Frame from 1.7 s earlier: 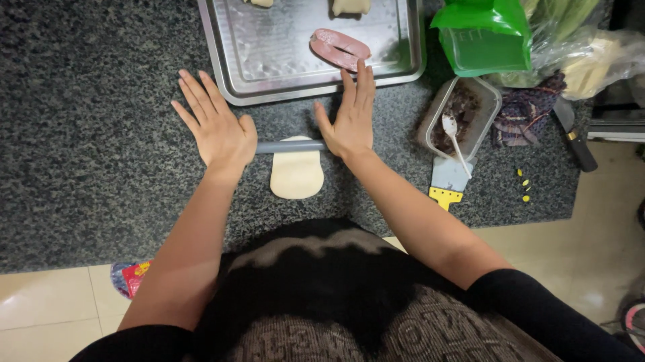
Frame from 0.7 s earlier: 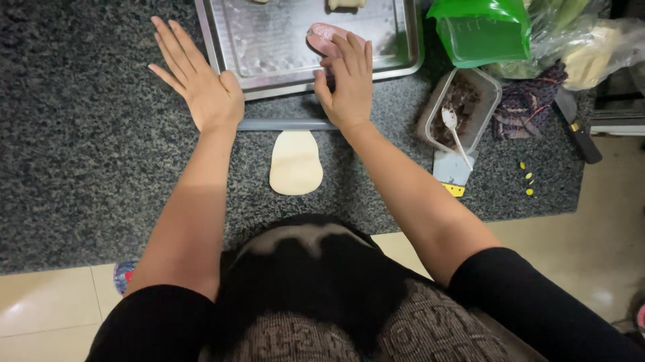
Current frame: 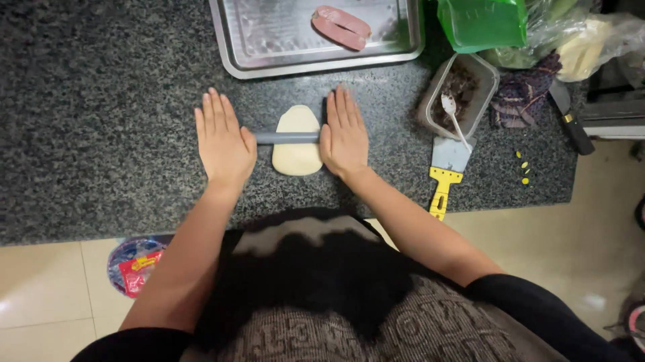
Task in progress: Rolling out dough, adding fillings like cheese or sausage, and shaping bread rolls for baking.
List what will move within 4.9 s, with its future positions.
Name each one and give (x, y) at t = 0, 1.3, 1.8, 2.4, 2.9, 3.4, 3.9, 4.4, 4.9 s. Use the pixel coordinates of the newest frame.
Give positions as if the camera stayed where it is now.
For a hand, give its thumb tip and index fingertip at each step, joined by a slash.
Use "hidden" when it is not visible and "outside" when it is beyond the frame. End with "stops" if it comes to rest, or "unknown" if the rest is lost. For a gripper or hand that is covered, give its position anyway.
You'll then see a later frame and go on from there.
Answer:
gray rolling pin: (287, 138) (289, 165) (294, 173) (295, 176) (298, 182) (302, 209) (299, 190) (299, 181) (298, 192)
flat sheet of dough: (297, 142) (302, 146) (304, 144) (301, 148) (307, 149) (306, 160) (303, 155) (303, 154) (300, 148)
left hand: (244, 128)/(220, 94) (258, 145)/(254, 106) (257, 130)/(208, 102) (262, 129)/(229, 100) (270, 164)/(239, 122) (271, 200)/(246, 168) (268, 171)/(239, 133) (271, 156)/(246, 114) (277, 180)/(262, 140)
right hand: (324, 128)/(335, 92) (333, 175)/(328, 161) (335, 152)/(349, 128) (334, 145)/(343, 116) (334, 172)/(349, 143) (333, 209)/(345, 182) (331, 180)/(341, 151) (325, 160)/(343, 127) (322, 202)/(329, 181)

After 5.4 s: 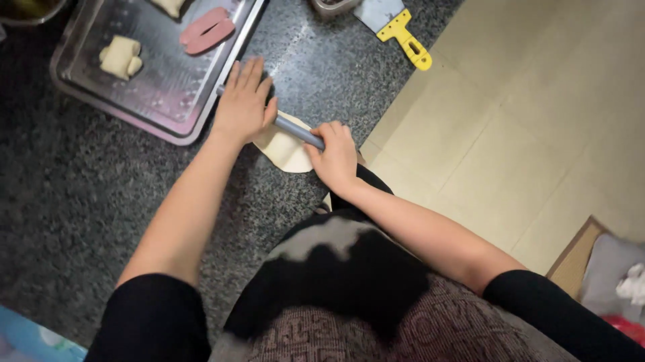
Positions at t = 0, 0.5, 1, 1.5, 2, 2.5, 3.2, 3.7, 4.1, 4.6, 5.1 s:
gray rolling pin: (281, 123) (278, 114) (278, 119) (271, 119) (279, 110) (280, 115) (275, 112) (286, 107) (266, 141) (273, 143) (275, 140)
flat sheet of dough: (282, 144) (273, 123) (268, 128) (257, 140) (275, 115) (274, 125) (275, 150) (275, 150) (275, 150) (286, 141) (284, 136)
left hand: (273, 102)/(267, 79) (277, 91)/(277, 56) (282, 93)/(279, 48) (280, 85)/(275, 41) (278, 89)/(278, 50) (280, 88)/(277, 41) (271, 73)/(260, 23) (245, 99)/(211, 81) (250, 214)/(221, 236) (298, 153)/(270, 174) (299, 142)/(271, 170)
right hand: (308, 145)/(314, 137) (302, 131)/(318, 113) (300, 128)/(325, 95) (301, 118)/(327, 84) (304, 119)/(329, 88) (304, 112)/(329, 81) (303, 113)/(330, 82) (332, 130)/(322, 106) (311, 107)/(287, 104) (265, 120)/(264, 136) (254, 128)/(253, 138)

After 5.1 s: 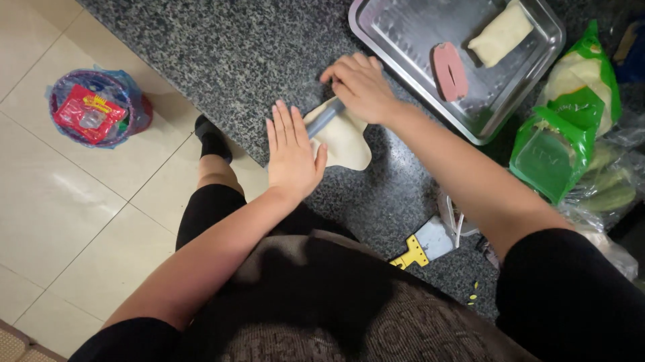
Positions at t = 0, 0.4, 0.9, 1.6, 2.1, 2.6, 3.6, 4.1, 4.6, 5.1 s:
gray rolling pin: (324, 118) (323, 115) (327, 112) (325, 111) (327, 113) (330, 114) (333, 120) (331, 111) (332, 110) (352, 119)
flat sheet of dough: (340, 136) (342, 136) (345, 138) (346, 141) (348, 145) (351, 148) (348, 142) (348, 139) (365, 132) (365, 132)
left hand: (322, 144)/(290, 109) (323, 140)/(290, 105) (333, 142)/(292, 101) (327, 129)/(284, 89) (327, 128)/(280, 87) (325, 126)/(277, 87) (326, 138)/(298, 110) (306, 120)/(288, 108) (304, 120)/(286, 98) (322, 138)/(317, 123)
right hand: (338, 95)/(328, 91) (334, 84)/(317, 61) (333, 80)/(314, 50) (328, 71)/(311, 44) (320, 64)/(310, 43) (313, 67)/(318, 49) (321, 87)/(325, 56) (320, 58)/(323, 40) (309, 46)/(316, 24) (385, 118)/(402, 83)

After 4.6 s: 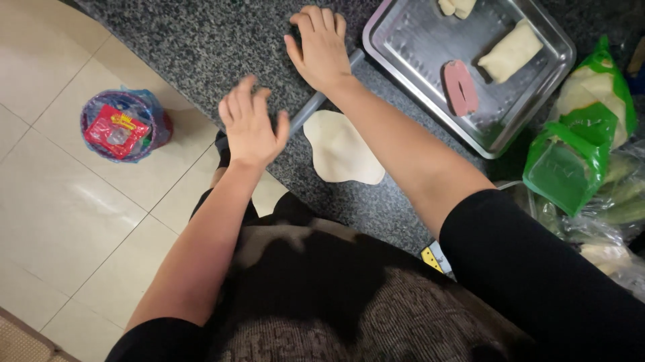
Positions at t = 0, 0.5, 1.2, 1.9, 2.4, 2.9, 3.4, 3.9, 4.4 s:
gray rolling pin: (312, 105) (327, 111) (440, 162) (457, 186) stops
green bag of shredded cheese: (582, 131) (582, 131) (582, 131) (596, 134) (596, 128) (597, 128) (586, 130) (584, 145) (593, 138)
pinch of shredded cheese: hidden hidden hidden hidden hidden hidden hidden (565, 165) (618, 208)
left hand: (281, 113)/(262, 90) (300, 131)/(294, 115) (432, 155)/(448, 135) (606, 166)/(642, 141) (619, 152)/outside (611, 150)/outside (594, 154)/(635, 137) (563, 155)/(599, 139) (393, 141)/(401, 127)
right hand: (287, 40)/(293, 18) (360, 109)/(374, 73) (455, 215)/(470, 210) (631, 183)/outside (597, 140)/(592, 134) (590, 146)/(582, 143) (569, 130)/(565, 127) (573, 161)/(570, 158) (627, 208)/(619, 201)

